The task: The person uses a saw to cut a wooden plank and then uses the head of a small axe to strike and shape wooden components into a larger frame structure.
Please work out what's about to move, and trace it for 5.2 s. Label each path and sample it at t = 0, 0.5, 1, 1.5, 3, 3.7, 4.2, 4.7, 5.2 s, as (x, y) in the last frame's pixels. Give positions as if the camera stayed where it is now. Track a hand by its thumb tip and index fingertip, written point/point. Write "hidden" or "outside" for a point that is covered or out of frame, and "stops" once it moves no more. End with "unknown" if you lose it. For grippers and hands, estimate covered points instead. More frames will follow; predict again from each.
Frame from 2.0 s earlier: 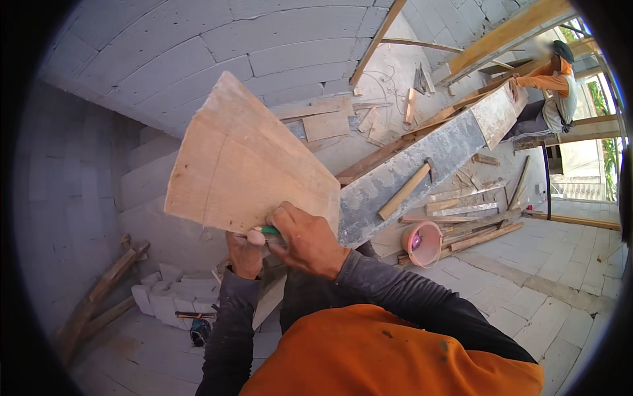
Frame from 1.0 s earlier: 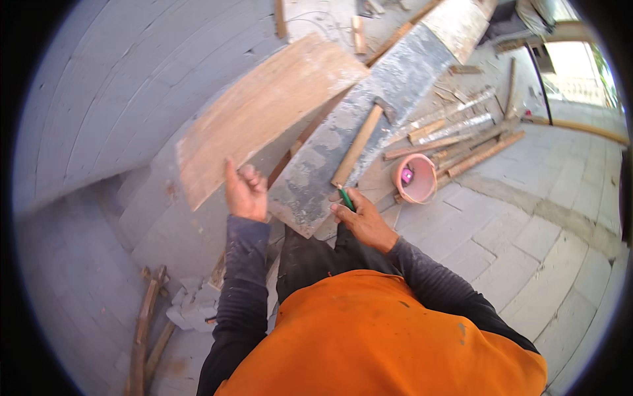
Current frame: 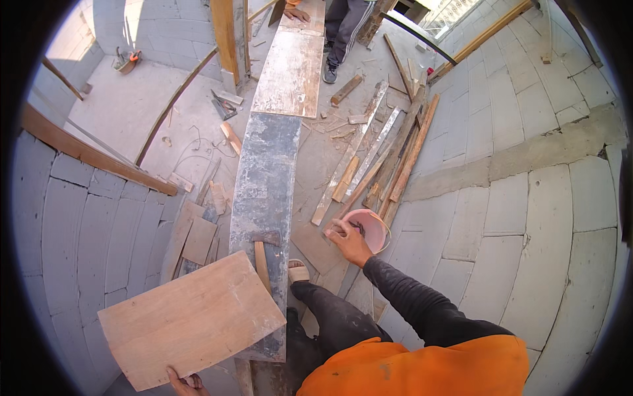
rectangular plywood piece: (193, 319) (220, 316) (182, 312) outside (172, 288) (232, 146) (250, 118) (269, 111) (281, 96)
left hand: (166, 367)/(175, 360) (174, 339)/(176, 326) (175, 335)/(188, 328) outside (121, 300)/(112, 308) (198, 142)/(185, 157) (232, 106)/(221, 120) (251, 94)/(234, 114) (269, 87)/(256, 105)
right hand: (329, 232)/(335, 222) (291, 295)/(290, 288) (320, 251)/(321, 248) (295, 181)/(299, 177) (343, 278)/(341, 279) (395, 207)/(390, 208) (397, 153)/(391, 154) (395, 95)/(395, 99) (330, 74)/(330, 72)

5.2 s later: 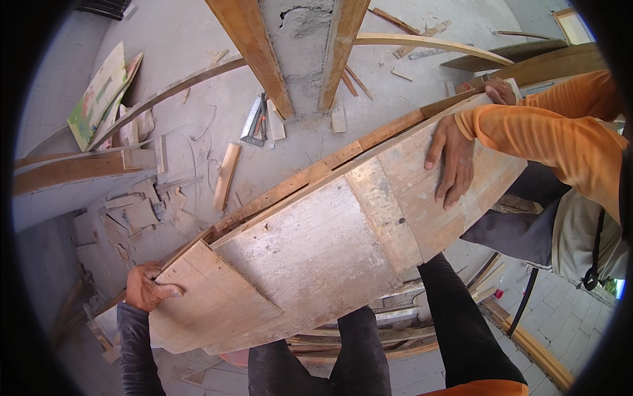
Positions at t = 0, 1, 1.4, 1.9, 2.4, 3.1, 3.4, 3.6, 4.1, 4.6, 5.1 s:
rectangular plywood piece: (206, 302) (217, 311) (221, 303) (202, 294) (160, 313) (140, 367) (140, 367) (140, 367) (178, 303) (180, 300) (178, 313)
hand saw with wooden handle: hidden (380, 171) (397, 218) (424, 310) (442, 351) (289, 395) (314, 384) (323, 384) outside (81, 302) (74, 318)
left hand: (183, 294)/(163, 284) (182, 284)/(156, 280) (194, 281)/(166, 272) (173, 262)/(165, 269) (118, 298)/(116, 286) unknown
right hand: (408, 229)/(416, 221) (436, 195)/(446, 187) (439, 209)/(449, 198) (441, 328)/(448, 312) (483, 379)/(494, 365) outside outside outside/(459, 388) unknown

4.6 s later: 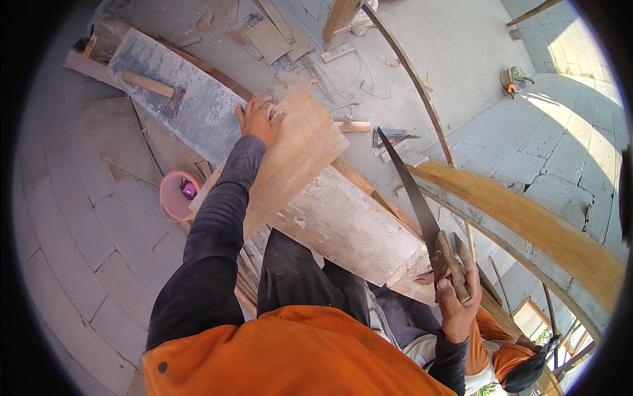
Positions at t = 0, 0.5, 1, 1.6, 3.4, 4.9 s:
rectangular plywood piece: (278, 161) (260, 162) (265, 165) (263, 166) (264, 177) hidden
hand saw with wooden handle: (422, 211) (328, 126) (323, 132) (324, 144) (281, 107) (322, 145)
right hand: (443, 279)/(462, 248) (376, 205)/(384, 160) (360, 184)/(364, 151) (364, 196)/(367, 166) (305, 131)/(310, 115) (358, 193)/(358, 164)

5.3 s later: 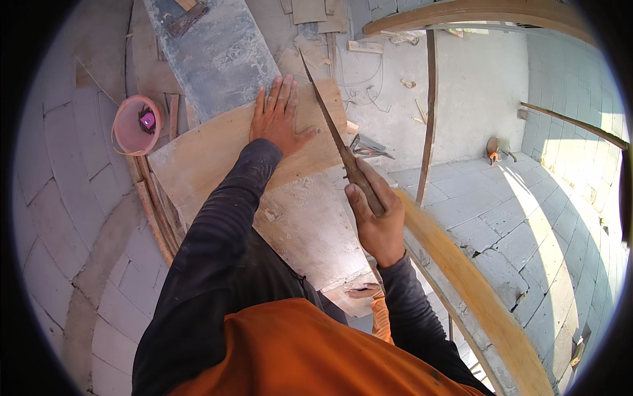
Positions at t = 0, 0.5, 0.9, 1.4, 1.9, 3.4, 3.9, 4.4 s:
hand saw with wooden handle: (336, 136) (338, 140) (320, 101) (323, 180) (355, 185) (364, 213) (360, 216) (359, 206)
left hand: (313, 122)/(292, 76) (315, 125)/(295, 79) (313, 139)/(296, 84) (312, 146)/(298, 83) unknown
right hand: (348, 188)/(360, 163) (350, 193)/(362, 168) (330, 137)/(339, 117) (350, 240)/(352, 212) (377, 247)/(384, 223) (381, 269)/(391, 248) (375, 280)/(385, 258) (376, 263)/(384, 240)

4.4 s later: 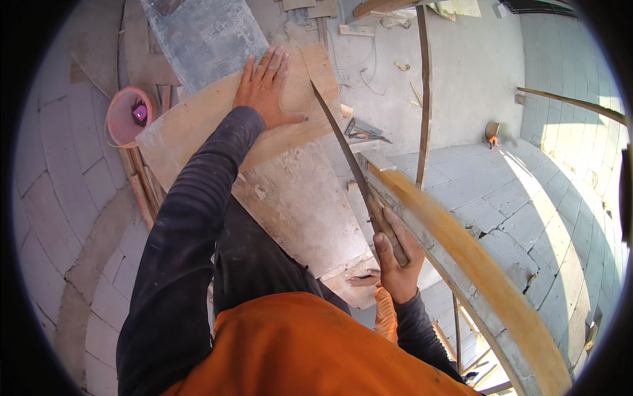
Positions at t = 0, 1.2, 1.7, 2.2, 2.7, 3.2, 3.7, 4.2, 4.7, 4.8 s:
hand saw with wooden handle: (357, 171) (367, 196) (367, 197) (364, 196) (357, 176) (352, 173) (337, 124) (346, 134) (337, 130) (341, 140)
right hand: (378, 236)/(386, 210) (383, 259)/(393, 234) (385, 265)/(394, 241) (379, 256)/(387, 233) (369, 221)/(376, 199) (358, 217)/(369, 195) (340, 152)/(349, 135) (349, 167)/(356, 151) (338, 144)/(343, 134) (345, 159)/(349, 147)

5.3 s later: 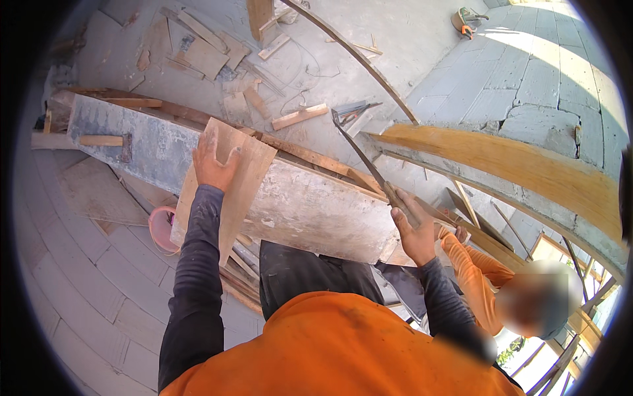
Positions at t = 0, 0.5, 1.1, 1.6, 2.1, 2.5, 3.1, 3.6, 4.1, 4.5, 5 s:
hand saw with wooden handle: (376, 173) (385, 185) (402, 189) (353, 174) (290, 271) (186, 244) (163, 229) (163, 229) hidden hidden hidden
left hand: (240, 153)/(215, 127) outside (275, 229)/(278, 238) (322, 284)/(325, 282) (266, 325)/(266, 315) (252, 318)/(257, 315) (259, 311)/(264, 309) (172, 262)/(173, 263) (266, 205)/(266, 203) (272, 198)/(271, 197) (269, 195)/(266, 193)
right hand: (394, 211)/(399, 192) (409, 227)/(413, 210) (426, 217)/(434, 203) (437, 242)/(418, 223) (304, 337)/(292, 323) (209, 312)/(197, 300) (234, 290)/(229, 275) (382, 225)/(380, 225) (415, 222)/(427, 219) (435, 202)/(439, 205) (433, 203)/(429, 201)

